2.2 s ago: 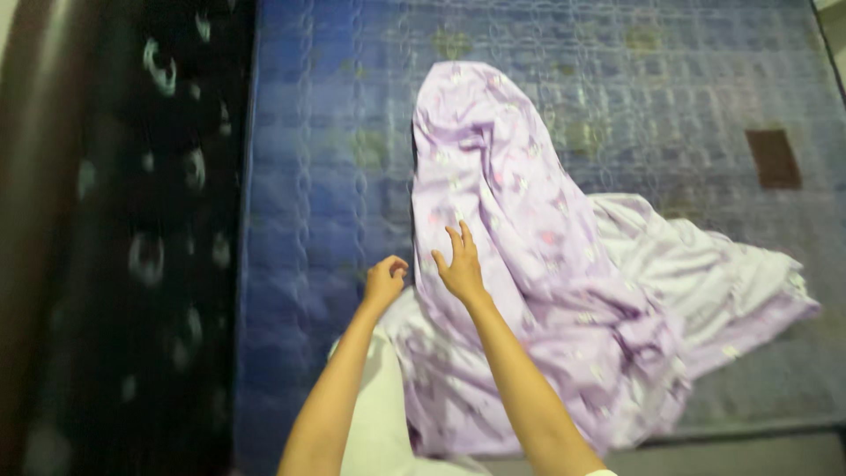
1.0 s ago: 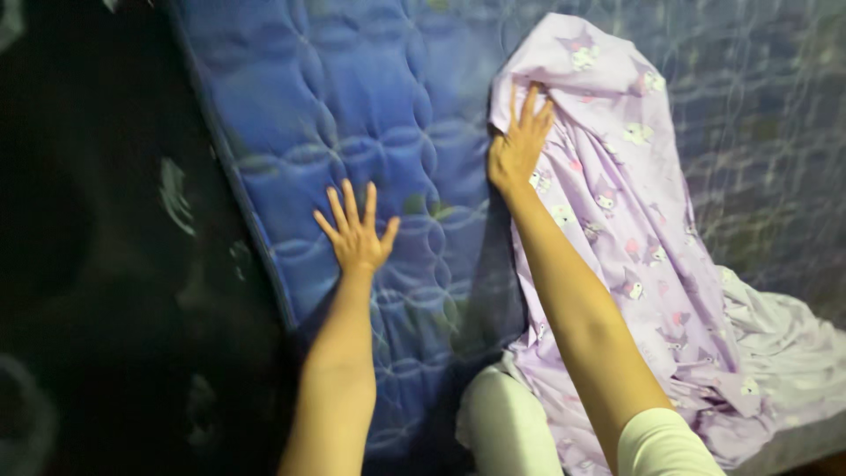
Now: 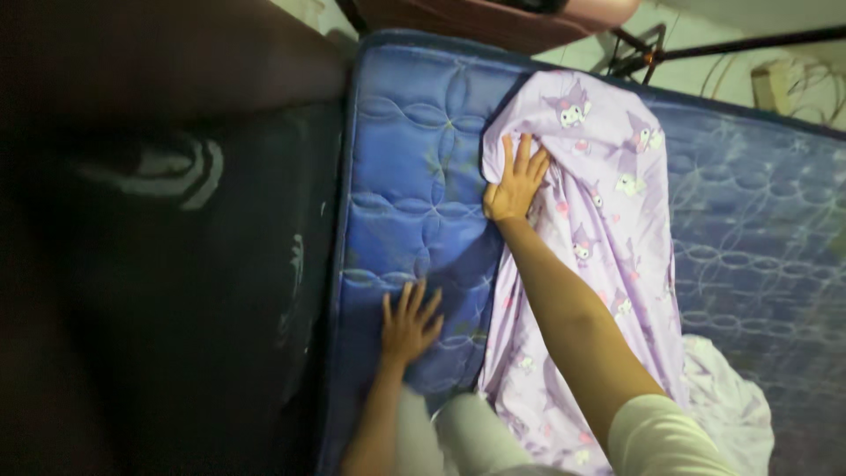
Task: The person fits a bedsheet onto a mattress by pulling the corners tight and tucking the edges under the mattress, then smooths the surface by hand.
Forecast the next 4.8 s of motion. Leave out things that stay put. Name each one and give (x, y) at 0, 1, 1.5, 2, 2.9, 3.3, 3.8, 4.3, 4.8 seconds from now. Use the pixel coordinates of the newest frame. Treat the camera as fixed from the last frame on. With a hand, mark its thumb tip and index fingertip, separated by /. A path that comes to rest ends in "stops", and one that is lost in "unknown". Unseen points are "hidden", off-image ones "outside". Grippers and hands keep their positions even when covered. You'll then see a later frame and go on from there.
lilac cartoon-print fitted bedsheet: (615, 284) (619, 296) (619, 381) (610, 455) outside (534, 362) (473, 230) (472, 203) (464, 209)
left hand: (440, 313)/(436, 285) (456, 194)/(448, 158) (441, 248)/(478, 243) (531, 411)/(544, 400) (411, 387)/(421, 369) (378, 318)/(380, 307) (352, 166)/(334, 139) (356, 155)/(346, 148) (354, 184)/(336, 168)
right hand: (492, 176)/(506, 139) (490, 183)/(501, 142) (489, 313)/(497, 267) (580, 376)/(552, 354) (642, 462)/(634, 449) (487, 203)/(478, 198) (382, 19)/(372, 14) (410, 39)/(392, 36) (435, 25)/(423, 13)

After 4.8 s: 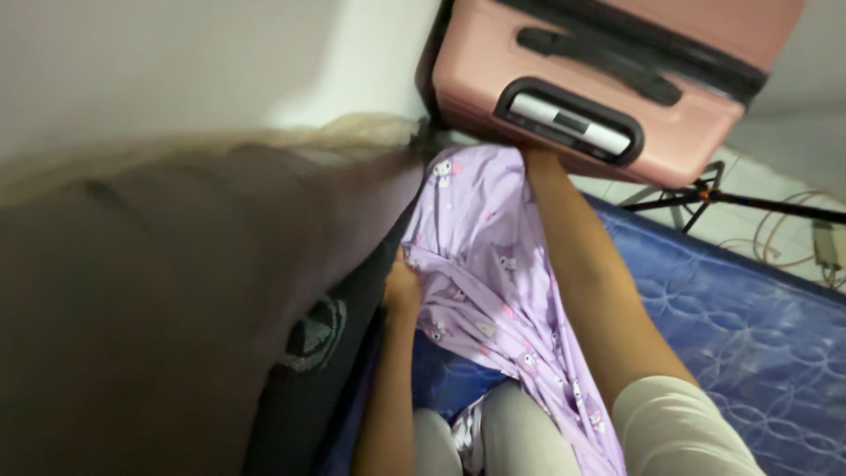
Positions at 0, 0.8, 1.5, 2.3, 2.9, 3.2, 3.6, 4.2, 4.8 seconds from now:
lilac cartoon-print fitted bedsheet: (502, 297) (520, 333) (541, 307) (518, 312) (495, 334) (506, 339) (528, 346) (533, 335) (519, 329)
left hand: (404, 253)/(392, 235) (459, 227)/(443, 189) (464, 177)/(456, 145) (416, 303)/(400, 283) (377, 357)/(369, 344) (385, 351)/(377, 340) (469, 279)/(467, 217) (474, 295)/(458, 220) (472, 288)/(447, 200)
right hand: (507, 131)/(499, 117) (533, 232)/(534, 203) (594, 193)/(587, 186) (527, 208)/(534, 186) (432, 223)/(435, 158) (499, 217)/(501, 183) (566, 231)/(561, 205) (526, 211)/(528, 181) (444, 157)/(450, 152)

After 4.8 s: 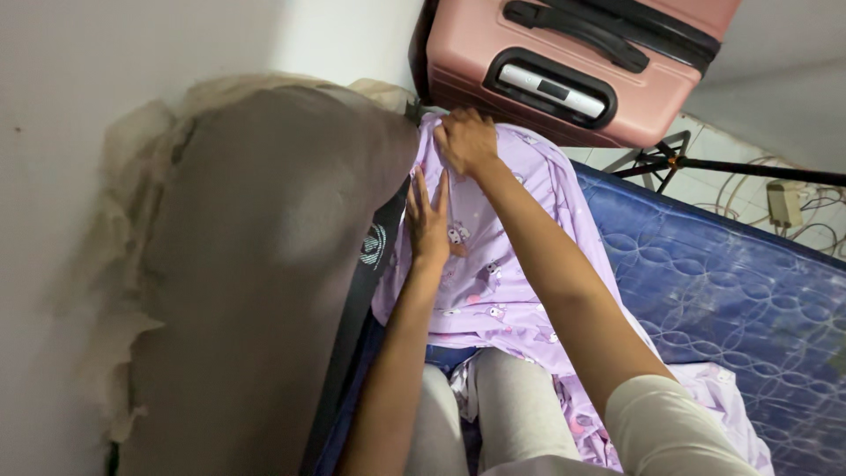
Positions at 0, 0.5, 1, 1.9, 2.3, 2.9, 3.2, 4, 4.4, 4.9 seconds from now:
lilac cartoon-print fitted bedsheet: (509, 284) (567, 305) (587, 351) (579, 354) (601, 381) (598, 462) outside outside outside (520, 471)
left hand: (466, 251)/(442, 169) (453, 288)/(441, 238) (425, 293)/(453, 262) (428, 286)/(455, 257) (425, 288)/(462, 249) (437, 442)/(431, 422) outside/(422, 469) outside outside/(311, 474) (313, 462)/(303, 451)
right hand: (438, 130)/(443, 126) (488, 223)/(508, 188) (498, 300)/(527, 259) (494, 295)/(532, 252) (494, 302)/(543, 250) (517, 371)/(547, 371) outside outside outside/(343, 450) (327, 438)/(320, 414)

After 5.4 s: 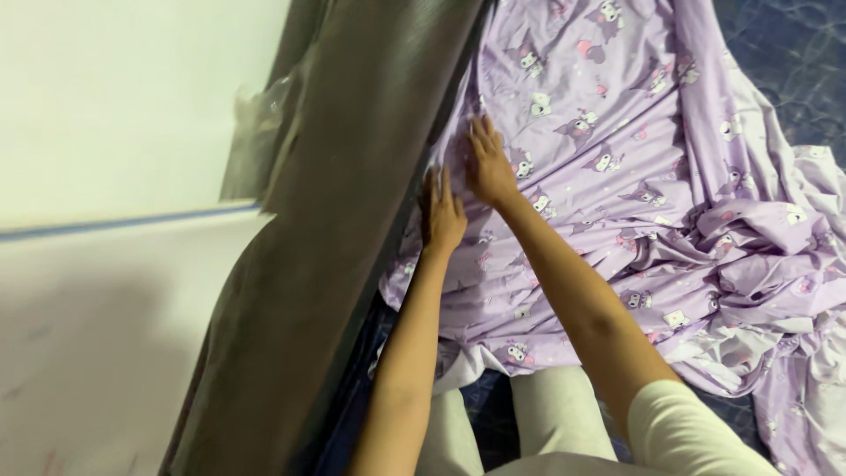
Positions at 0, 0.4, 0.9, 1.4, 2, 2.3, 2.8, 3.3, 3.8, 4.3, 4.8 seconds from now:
lilac cartoon-print fitted bedsheet: (648, 218) (646, 206) (642, 206) (616, 222) (649, 257) (639, 267) (622, 257) (620, 331) (680, 145) (613, 184) (587, 190)
left hand: (459, 198)/(440, 169) (461, 196)/(428, 172) (425, 246)/(400, 228) (404, 311)/(398, 325) (378, 328)/(358, 320) (456, 369)/(427, 334) (454, 367)/(426, 325) (446, 374)/(421, 339) (420, 269)/(421, 261) (432, 356)/(414, 360) (433, 344)/(438, 319)
right hand: (470, 161)/(466, 131) (430, 138)/(435, 105) (418, 175)/(424, 143) (392, 270)/(405, 224) (426, 317)/(421, 288) (463, 367)/(474, 325) (453, 353)/(470, 311) (447, 352)/(464, 307) (502, 259)/(503, 231) (488, 307)/(488, 264) (498, 308)/(497, 275)

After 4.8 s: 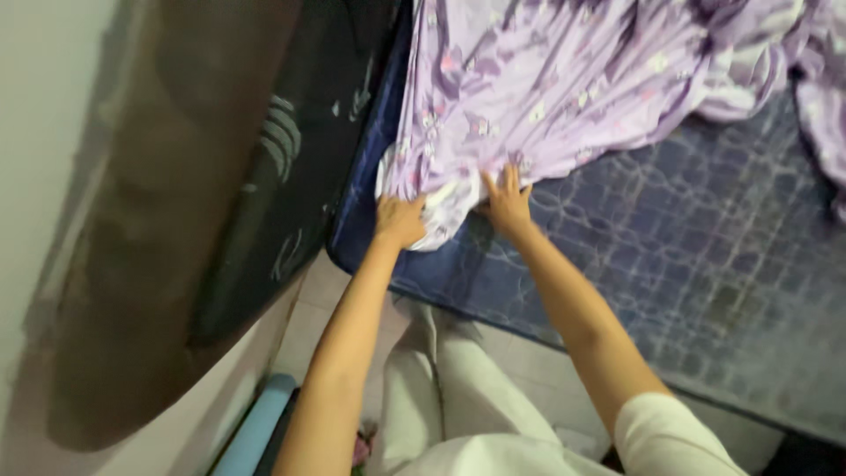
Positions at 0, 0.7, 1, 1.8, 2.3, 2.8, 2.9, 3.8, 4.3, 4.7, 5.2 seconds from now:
lilac cartoon-print fitted bedsheet: (575, 79) (493, 132) (474, 135) (489, 164) (474, 153) (560, 143) (562, 138) (571, 83) (565, 85) (570, 73) (576, 58)
left hand: (416, 220)/(423, 202) (345, 276)/(340, 259) (332, 278)/(324, 255) (348, 280)/(340, 271) (375, 291)/(374, 281) (508, 293)/(511, 278) (517, 301)/(519, 285) (388, 168)/(381, 139) (384, 143)/(366, 120) (408, 146)/(391, 116) (416, 75)/(405, 37)
right hand: (479, 209)/(482, 174) (370, 302)/(365, 266) (367, 305)/(352, 281) (377, 313)/(361, 298) (475, 248)/(475, 223) (530, 305)/(530, 292) (552, 273)/(567, 262) (383, 136)/(382, 109) (374, 119)/(366, 102) (397, 126)/(392, 103) (408, 43)/(419, 6)

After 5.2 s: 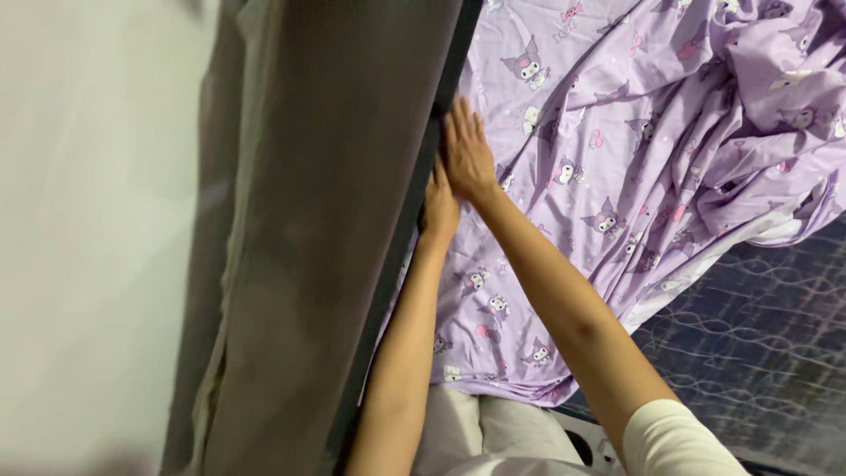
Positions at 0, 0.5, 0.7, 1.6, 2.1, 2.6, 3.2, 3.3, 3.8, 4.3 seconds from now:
lilac cartoon-print fitted bedsheet: (628, 165) (628, 149) (623, 158) (581, 207) (656, 261) (681, 197) outside outside outside outside
left hand: (446, 177)/(431, 144) (433, 129)/(415, 112) (432, 135)/(417, 121) (595, 334)/(607, 309) (749, 351)/(782, 317) (714, 324)/(720, 300) outside outside outside outside
right hand: (434, 151)/(444, 111) (427, 117)/(422, 84) (426, 129)/(426, 97) (643, 302)/(652, 303) (668, 460)/(667, 457) (821, 463)/(813, 447) outside outside outside outside

